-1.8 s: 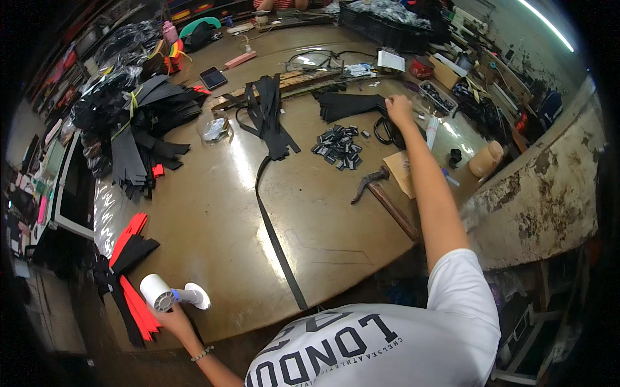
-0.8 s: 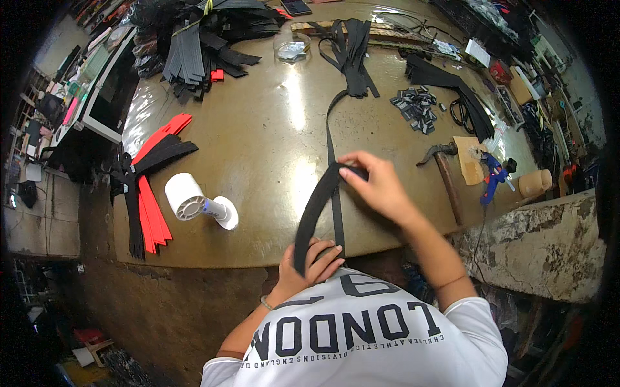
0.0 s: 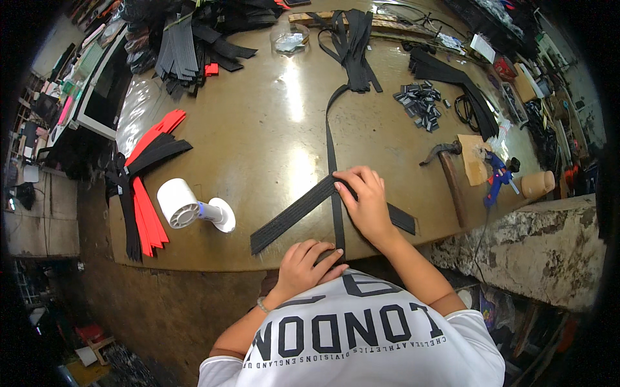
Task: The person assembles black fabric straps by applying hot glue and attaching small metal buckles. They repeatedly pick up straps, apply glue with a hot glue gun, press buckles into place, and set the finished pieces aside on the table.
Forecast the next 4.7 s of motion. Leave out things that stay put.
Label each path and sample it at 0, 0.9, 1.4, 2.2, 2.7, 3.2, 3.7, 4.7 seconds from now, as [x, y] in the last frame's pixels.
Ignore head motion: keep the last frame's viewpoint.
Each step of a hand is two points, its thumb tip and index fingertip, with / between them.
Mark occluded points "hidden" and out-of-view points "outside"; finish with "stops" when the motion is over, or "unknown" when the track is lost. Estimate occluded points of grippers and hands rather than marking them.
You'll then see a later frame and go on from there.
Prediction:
blue hot glue gun: [500, 174] [494, 157] [373, 162] [408, 183] [429, 194] [495, 175] stops
narrow black strap: [332, 164] [332, 165] [332, 165] [332, 165] [332, 165] [332, 165] [332, 165] [337, 181]
wide black V-shaped strap: [332, 183] [333, 183] [335, 184] [336, 185] [335, 184] [335, 184] [335, 184] [334, 195]
small black and grey tag: hidden hidden hidden hidden hidden hidden [345, 218] [343, 196]
left hand: [342, 265]/[340, 253] [323, 200]/[320, 184] [325, 199]/[323, 184] [328, 194]/[327, 180] [398, 209]/[399, 201] [315, 210]/[314, 201] [339, 222]/[336, 217] [340, 256]/[347, 224]
right hand: [339, 187]/[339, 176] [484, 160]/[494, 156] [371, 173]/[382, 148] [408, 187]/[410, 175] [428, 203]/[433, 190] [489, 185]/[493, 191] [349, 220]/[345, 210] [342, 197]/[345, 189]

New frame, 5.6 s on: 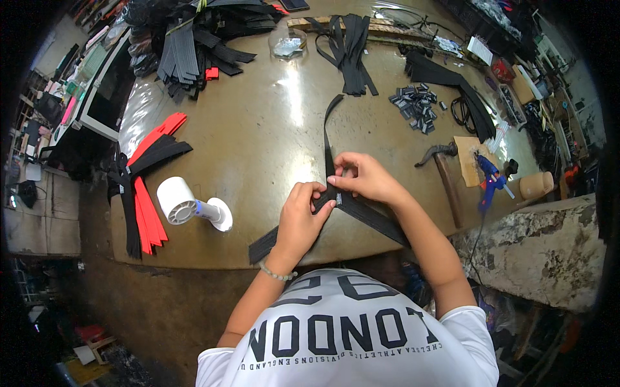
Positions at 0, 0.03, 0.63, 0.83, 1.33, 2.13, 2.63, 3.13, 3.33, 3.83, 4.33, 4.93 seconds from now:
wooden-handled hammer: [445, 177] [445, 177] [445, 177] [445, 177] [445, 177] [354, 205] [442, 168] stops
narrow black strap: [329, 163] [329, 162] [328, 163] [327, 161] [329, 162] [325, 160] [351, 163] [359, 174] [359, 175] [332, 205] [336, 226] [335, 221]
wide black V-shaped strap: [332, 195] [332, 195] [335, 197] [334, 194] [336, 195] [319, 200] [348, 199] [340, 206] [345, 213] [328, 197] stops
left hand: [332, 205]/[323, 190] [332, 204]/[323, 190] [333, 204]/[333, 184] [332, 202]/[330, 184] [331, 202]/[331, 184] [309, 211]/[308, 194] [330, 211]/[325, 208] [334, 214]/[331, 206] [336, 216]/[332, 210] [321, 205]/[316, 196] [320, 207]/[328, 193] [317, 201]/[320, 184]
right hand: [332, 182]/[332, 172] [332, 181]/[332, 171] [355, 204]/[346, 194] [361, 211]/[343, 200] [379, 200]/[370, 179] [349, 214]/[365, 216] [401, 183]/[394, 178] [338, 211]/[356, 216] [344, 212]/[342, 207] [334, 199]/[326, 171] [337, 218]/[331, 208] [480, 197]/[493, 205]

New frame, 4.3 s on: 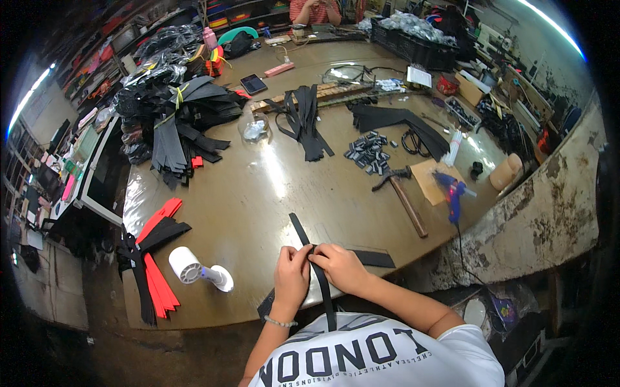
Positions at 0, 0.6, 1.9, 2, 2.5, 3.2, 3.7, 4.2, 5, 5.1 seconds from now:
blue hot glue gun: [452, 191] [452, 191] [346, 244] [347, 248] [466, 186] stops
narrow black strap: [319, 271] [315, 267] [315, 261] [315, 262] [315, 260] [309, 252] [309, 246] [311, 251] stops
bunch of white labels: [255, 130] [255, 130] [255, 130] [255, 130] [255, 130] [255, 130] [256, 134] [254, 123] [337, 189] [337, 189]
right hand: [322, 267]/[314, 259] [449, 209]/[466, 210] [345, 254]/[350, 231] [348, 261]/[351, 238] [464, 199]/[472, 211] [340, 134]/[340, 132] [264, 135]/[256, 128] [261, 122]/[262, 114] [354, 193]/[351, 186] [355, 190]/[349, 179]

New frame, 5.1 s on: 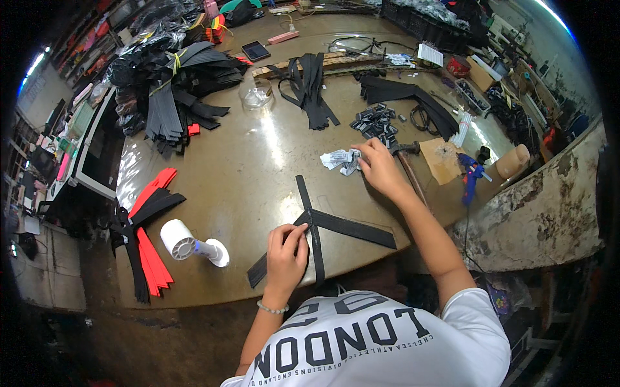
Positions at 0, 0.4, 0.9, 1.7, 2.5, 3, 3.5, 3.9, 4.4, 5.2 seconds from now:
narrow black strap: [313, 228] [313, 229] [310, 221] [310, 221] [310, 221] [310, 221] [310, 221] [310, 221] [310, 221] [329, 226]
single white printed label: hidden hidden [302, 232] [348, 212] [322, 233] [324, 239] [321, 242] [312, 226] [309, 221] [309, 221]
left hand: [301, 237]/[304, 226] [298, 236]/[300, 224] [304, 238]/[304, 236] [253, 245]/[253, 233] [312, 240]/[311, 232] [314, 244]/[312, 236] [315, 245]/[314, 238] [307, 231]/[301, 231] [305, 224]/[296, 220] [306, 227]/[304, 224]
right hand: [360, 162]/[354, 150] [357, 156]/[354, 147] [313, 241]/[308, 235] [356, 222]/[358, 216] [322, 237]/[322, 222] [327, 238]/[320, 234] [327, 242]/[322, 238] [316, 223]/[320, 222] [313, 218]/[321, 215] [324, 213]/[314, 208]

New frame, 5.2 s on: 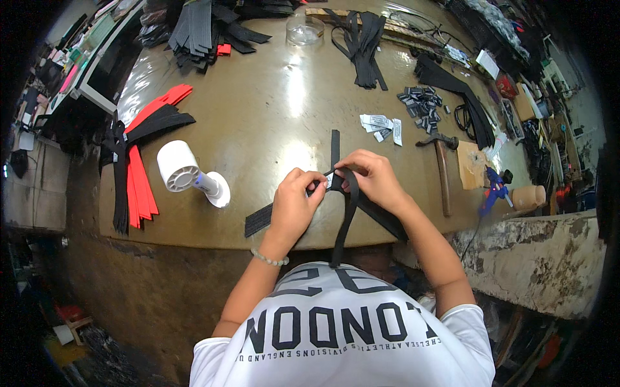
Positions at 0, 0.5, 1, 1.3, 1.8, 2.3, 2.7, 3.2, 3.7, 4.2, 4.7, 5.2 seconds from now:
wooden-handled hammer: [443, 168] [443, 168] [442, 164] [367, 193] [406, 179] [438, 179] stops
narrow black strap: [352, 192] [347, 180] [335, 144] [335, 142] [336, 143] [190, 115] [121, 111] stops
wide black V-shaped strap: [336, 180] [336, 180] [336, 178] [334, 178] [336, 178] [113, 41] [125, 132] stops
single white printed label: [329, 180] [327, 185] [326, 180] [325, 180] [328, 182] [99, 57] hidden hidden hidden hidden hidden hidden
narrow black strap: hidden hidden hidden hidden hidden hidden hidden [374, 75] [372, 105] [357, 135] [320, 160] [321, 148]
left hand: [324, 185]/[323, 181] [332, 186]/[326, 175] [331, 184]/[330, 166] [314, 192]/[310, 178] [321, 188]/[316, 184] [88, 81]/[88, 76] [98, 123]/[98, 120] [325, 172]/[327, 170] [343, 155]/[347, 158] [336, 183]/[328, 184] [321, 227]/[313, 223] [322, 245]/[320, 231]
right hand: [347, 176]/[338, 167] [344, 170]/[336, 165] [442, 166]/[453, 167] [383, 192]/[390, 196] [404, 191]/[408, 195] [437, 187]/[435, 194] [441, 179]/[451, 175] [379, 89]/[384, 90] [363, 154]/[355, 158] [362, 106]/[354, 106] [315, 98]/[321, 90] [455, 162]/[462, 165]

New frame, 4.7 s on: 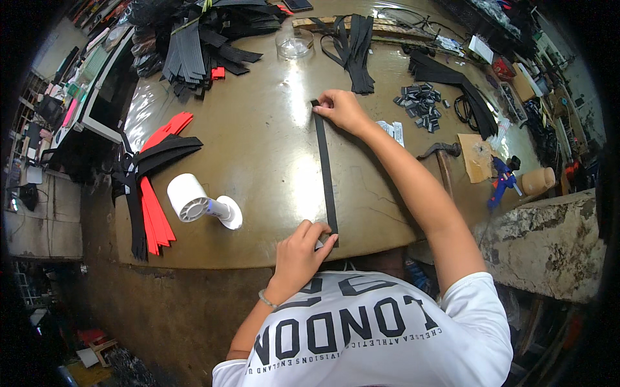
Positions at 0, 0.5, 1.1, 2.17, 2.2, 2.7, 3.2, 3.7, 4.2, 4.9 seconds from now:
blue hot glue gun: [503, 178] [503, 178] [449, 150] [470, 150] [483, 158] [496, 182] stops
wide black V-shaped strap: hidden hidden hidden hidden hidden hidden [462, 82] [438, 28] [327, 179] [328, 182]
left hand: [333, 238]/[325, 235] [336, 256]/[332, 242] [339, 261]/[334, 251] [338, 260]/[332, 252] [338, 260]/[332, 252] [335, 263]/[328, 256] [337, 262]/[332, 253] stops
right hand: [314, 110]/[318, 102] [458, 158]/[466, 160] [447, 169]/[455, 153] [444, 167]/[451, 156] [464, 166]/[470, 161] [474, 87]/[477, 85] [463, 89]/[468, 87] [447, 42]/[439, 31] [336, 182]/[336, 172] [335, 188]/[333, 174]

